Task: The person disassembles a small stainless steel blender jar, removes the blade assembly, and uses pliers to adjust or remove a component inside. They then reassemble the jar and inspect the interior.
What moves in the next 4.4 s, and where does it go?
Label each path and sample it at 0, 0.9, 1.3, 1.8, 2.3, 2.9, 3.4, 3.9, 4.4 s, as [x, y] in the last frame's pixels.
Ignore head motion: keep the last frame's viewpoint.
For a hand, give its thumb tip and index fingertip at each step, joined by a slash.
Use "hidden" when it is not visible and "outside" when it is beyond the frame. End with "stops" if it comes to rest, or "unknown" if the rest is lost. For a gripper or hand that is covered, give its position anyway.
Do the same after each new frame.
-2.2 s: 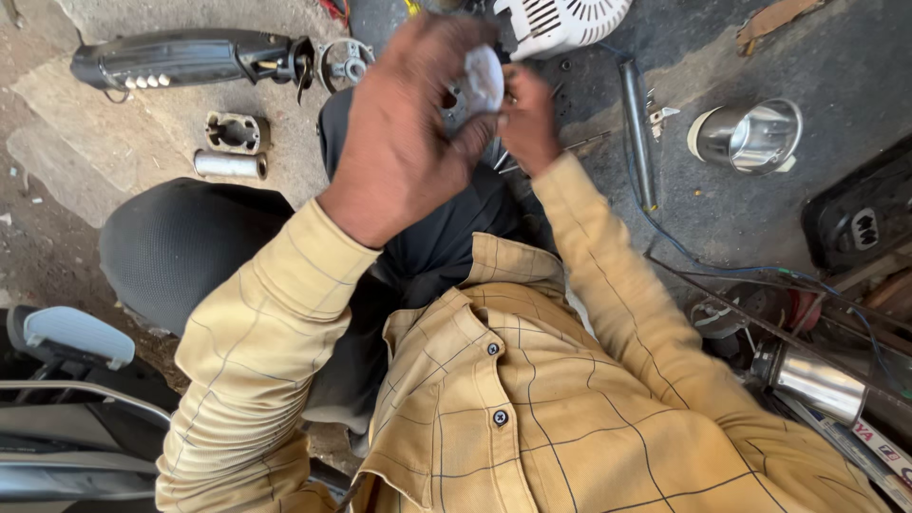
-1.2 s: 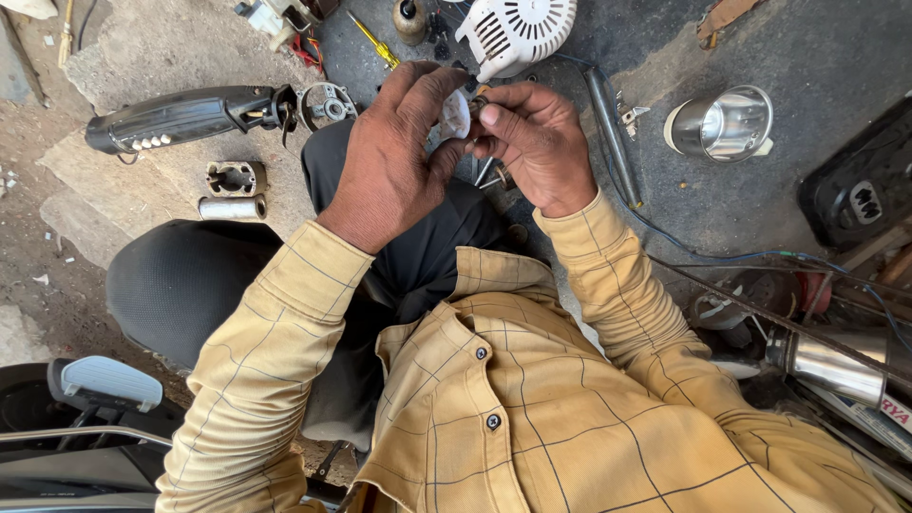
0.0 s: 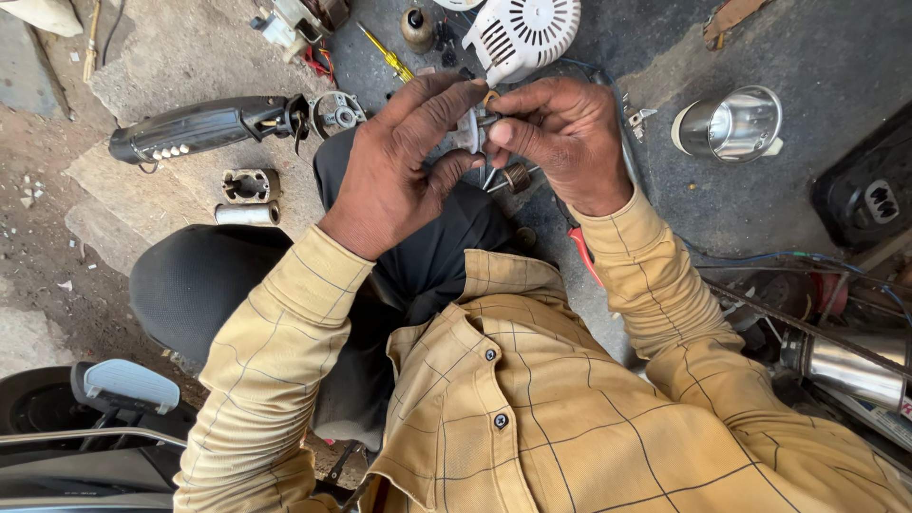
stainless steel blender jar with cream handle: [728, 125] [728, 125] [728, 125] [728, 125] [728, 125] [728, 125] [728, 125] [728, 125] [638, 136]
white plastic coupler disc: [470, 130] [463, 131] [454, 130] [460, 127] [466, 142] [450, 136] [480, 97] [456, 64] [549, 145]
short metal shaft: [489, 121] [490, 123] [481, 115] [489, 127] [497, 140] [473, 135] [511, 84] [490, 60] hidden
left hand: [482, 161]/[479, 82] [489, 175]/[482, 82] [477, 171]/[464, 79] [477, 177]/[474, 80] [481, 188]/[480, 99] [487, 168]/[473, 89] [468, 123]/[476, 61] [470, 104]/[452, 31] [535, 190]/[546, 135]
right hand: [502, 131]/[499, 110] [498, 135]/[505, 103] [491, 127]/[495, 107] [511, 139]/[498, 106] [514, 156]/[506, 124] [494, 144]/[496, 118] [545, 120]/[556, 72] [705, 97]/[799, 53] [710, 116]/[632, 78]

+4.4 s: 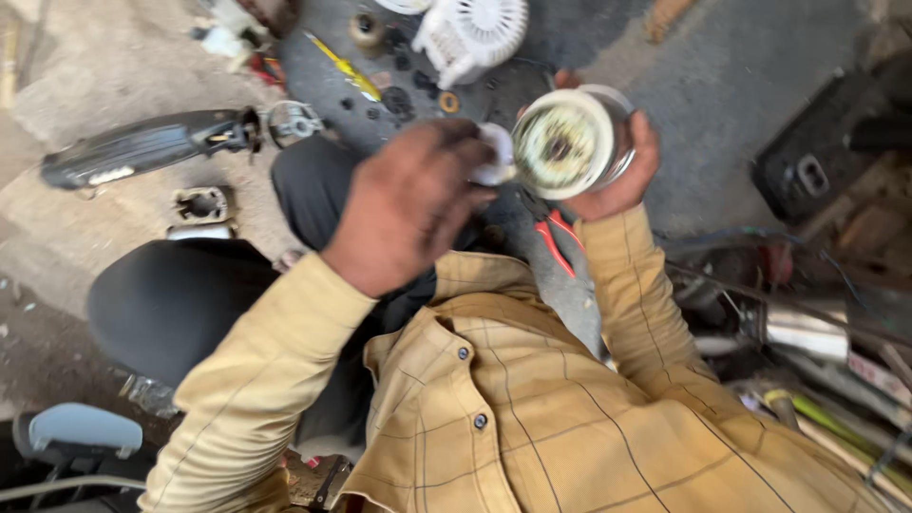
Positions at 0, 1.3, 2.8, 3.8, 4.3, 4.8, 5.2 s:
stainless steel blender jar with cream handle: [577, 140] [510, 147] [500, 185] [507, 221] [525, 181] [497, 162] [488, 165]
white plastic coupler disc: [492, 154] [493, 155] [479, 201] hidden hidden hidden hidden
left hand: [484, 198]/[486, 144] [472, 210]/[493, 163] [462, 225]/[480, 200] [438, 212]/[443, 185] [471, 269]/[451, 126] [492, 254]/[479, 144] [498, 265]/[473, 142]
right hand: [647, 114]/[574, 81] [600, 108]/[517, 77] [589, 167]/[533, 106] [608, 200]/[488, 152] [591, 187]/[532, 145] [603, 173]/[541, 147] [617, 154]/[525, 143]

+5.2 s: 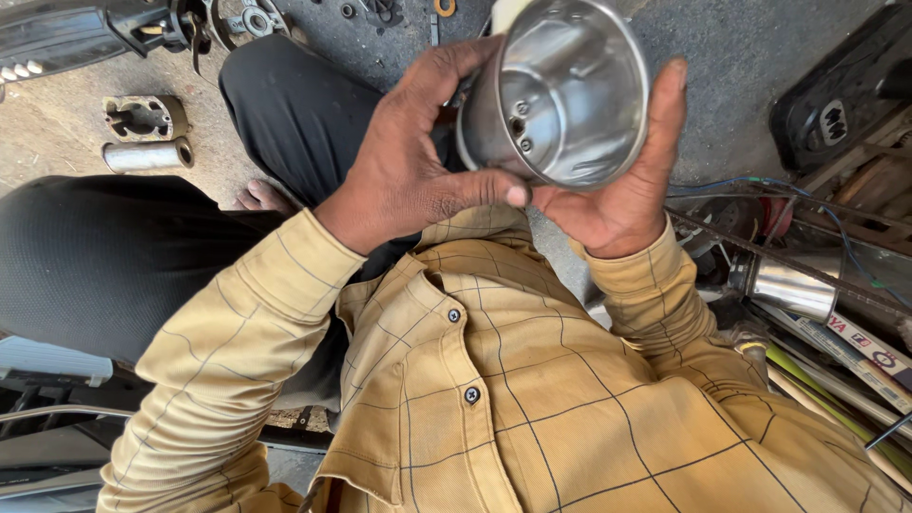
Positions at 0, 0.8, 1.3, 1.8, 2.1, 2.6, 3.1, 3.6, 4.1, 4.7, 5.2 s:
stainless steel blender jar with cream handle: [556, 97] [538, 126] [523, 94] [397, 17] [359, 3] outside outside outside [460, 31] [397, 44] [397, 44]
white plastic coupler disc: hidden hidden hidden hidden hidden hidden hidden [571, 65] [515, 71] [506, 87] [515, 97]
short metal shaft: hidden hidden hidden hidden hidden hidden hidden [575, 47] [515, 64] [490, 80] [486, 98]
left hand: [517, 216]/[493, 52] [528, 255]/[457, 38] [523, 264]/[451, 26] [487, 157]/[418, 5] [452, 117]/outside [433, 78]/outside [386, 18]/outside [395, 35]/outside [436, 110]/[437, 23] [441, 101]/[460, 47] [493, 116]/[505, 91]
right hand: [686, 77]/[559, 55] [623, 85]/[565, 50] [543, 87]/[490, 42] [496, 145]/[490, 97] [494, 89]/[452, 71] [443, 91]/[435, 27] [434, 53]/[410, 26] [612, 87]/[547, 46] [540, 75]/[508, 41] [507, 120]/[508, 52] [513, 137]/[512, 56]

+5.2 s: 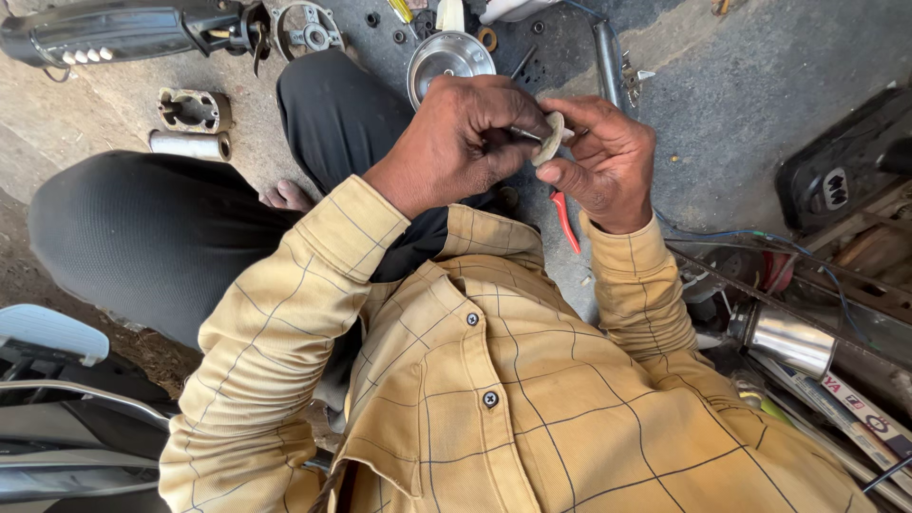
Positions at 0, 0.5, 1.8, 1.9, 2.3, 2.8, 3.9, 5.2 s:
stainless steel blender jar with cream handle: [449, 64] [449, 64] [376, 107] [375, 110] [362, 104] [382, 122] [440, 117] [520, 112]
white plastic coupler disc: [550, 137] [596, 124] [585, 164] [573, 180] [531, 161] [538, 145] hidden hidden
short metal shaft: [524, 134] [570, 117] [554, 158] [542, 171] [511, 150] hidden hidden hidden
left hand: [529, 150]/[543, 129] [489, 102]/[502, 86] [365, 25]/[380, 46] [363, 22]/[376, 40] [352, 49]/[364, 48] [349, 99]/[360, 80] [405, 93]/[400, 99] [470, 87]/[435, 112]
right hand: [545, 170]/[550, 102] [610, 144]/[589, 96] [582, 206]/[608, 118] [554, 218]/[596, 129] [511, 200]/[559, 121] [515, 185]/[544, 136] [516, 144]/[515, 125] [572, 130]/[576, 126]

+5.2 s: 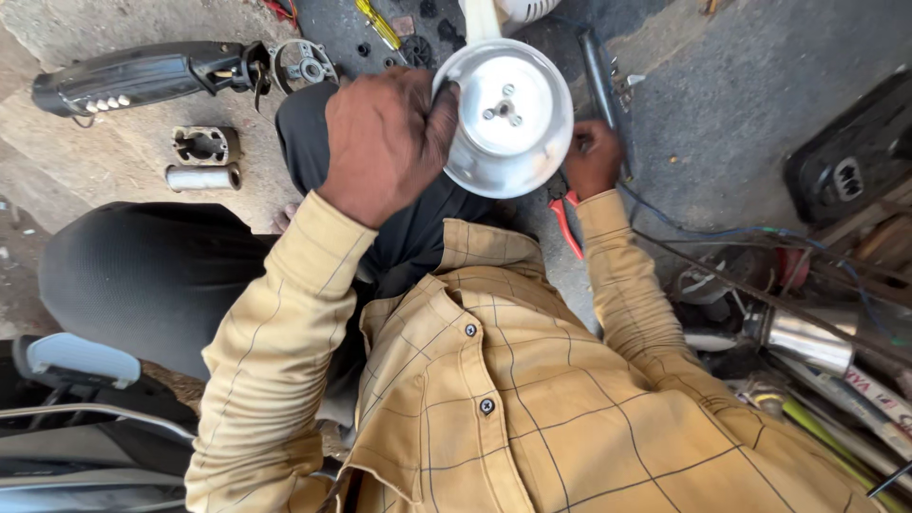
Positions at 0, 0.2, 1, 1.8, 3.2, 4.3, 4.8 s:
stainless steel blender jar with cream handle: [502, 117] [508, 132] [547, 196] [524, 204] [531, 192] [515, 211] [507, 140]
left hand: [453, 94]/[420, 119] [454, 99]/[428, 116] [483, 133]/[456, 134] [468, 115]/[502, 141] [474, 111]/[513, 135] [467, 110]/[509, 141] [504, 162]/[513, 139]
right hand: [566, 128]/[570, 124] [564, 120]/[573, 101] [642, 199]/[601, 91] [442, 301]/[571, 182] [450, 262]/[530, 200] [439, 313]/[570, 267] [532, 206]/[578, 97]

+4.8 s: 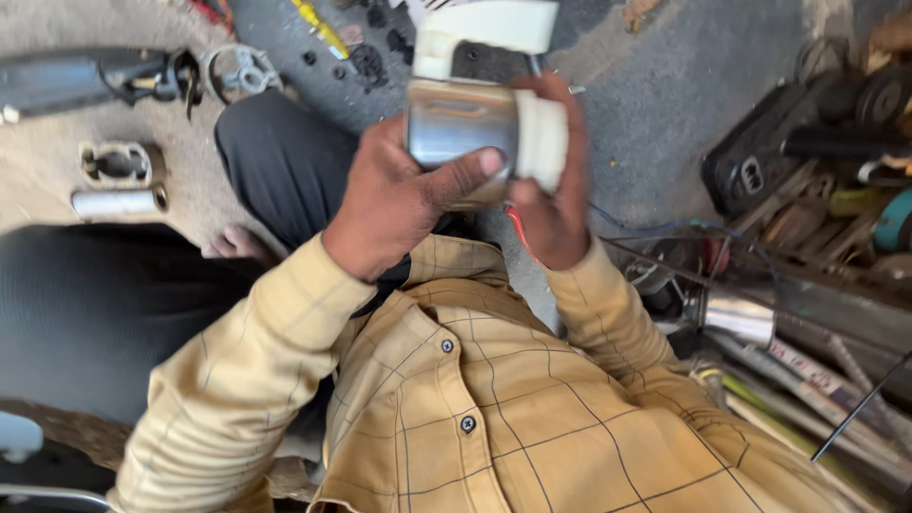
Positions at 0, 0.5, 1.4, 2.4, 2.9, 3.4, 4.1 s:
stainless steel blender jar with cream handle: [482, 135] [357, 44] [423, 106] [427, 121] [429, 122] [452, 149] [451, 192]
white plastic coupler disc: hidden hidden [581, 173] [525, 156] [521, 153] hidden hidden
left hand: [484, 157]/[488, 134] [384, 75]/[377, 57] [337, 83]/[380, 84] [361, 111]/[386, 116] [384, 123]/[394, 137] [448, 186]/[445, 189] [493, 268]/[489, 241]
right hand: [514, 198]/[543, 90] [511, 135]/[521, 114] [588, 181]/[583, 151] [534, 160]/[543, 122] [519, 163]/[542, 125] [506, 176]/[508, 142] [519, 155]/[463, 159]

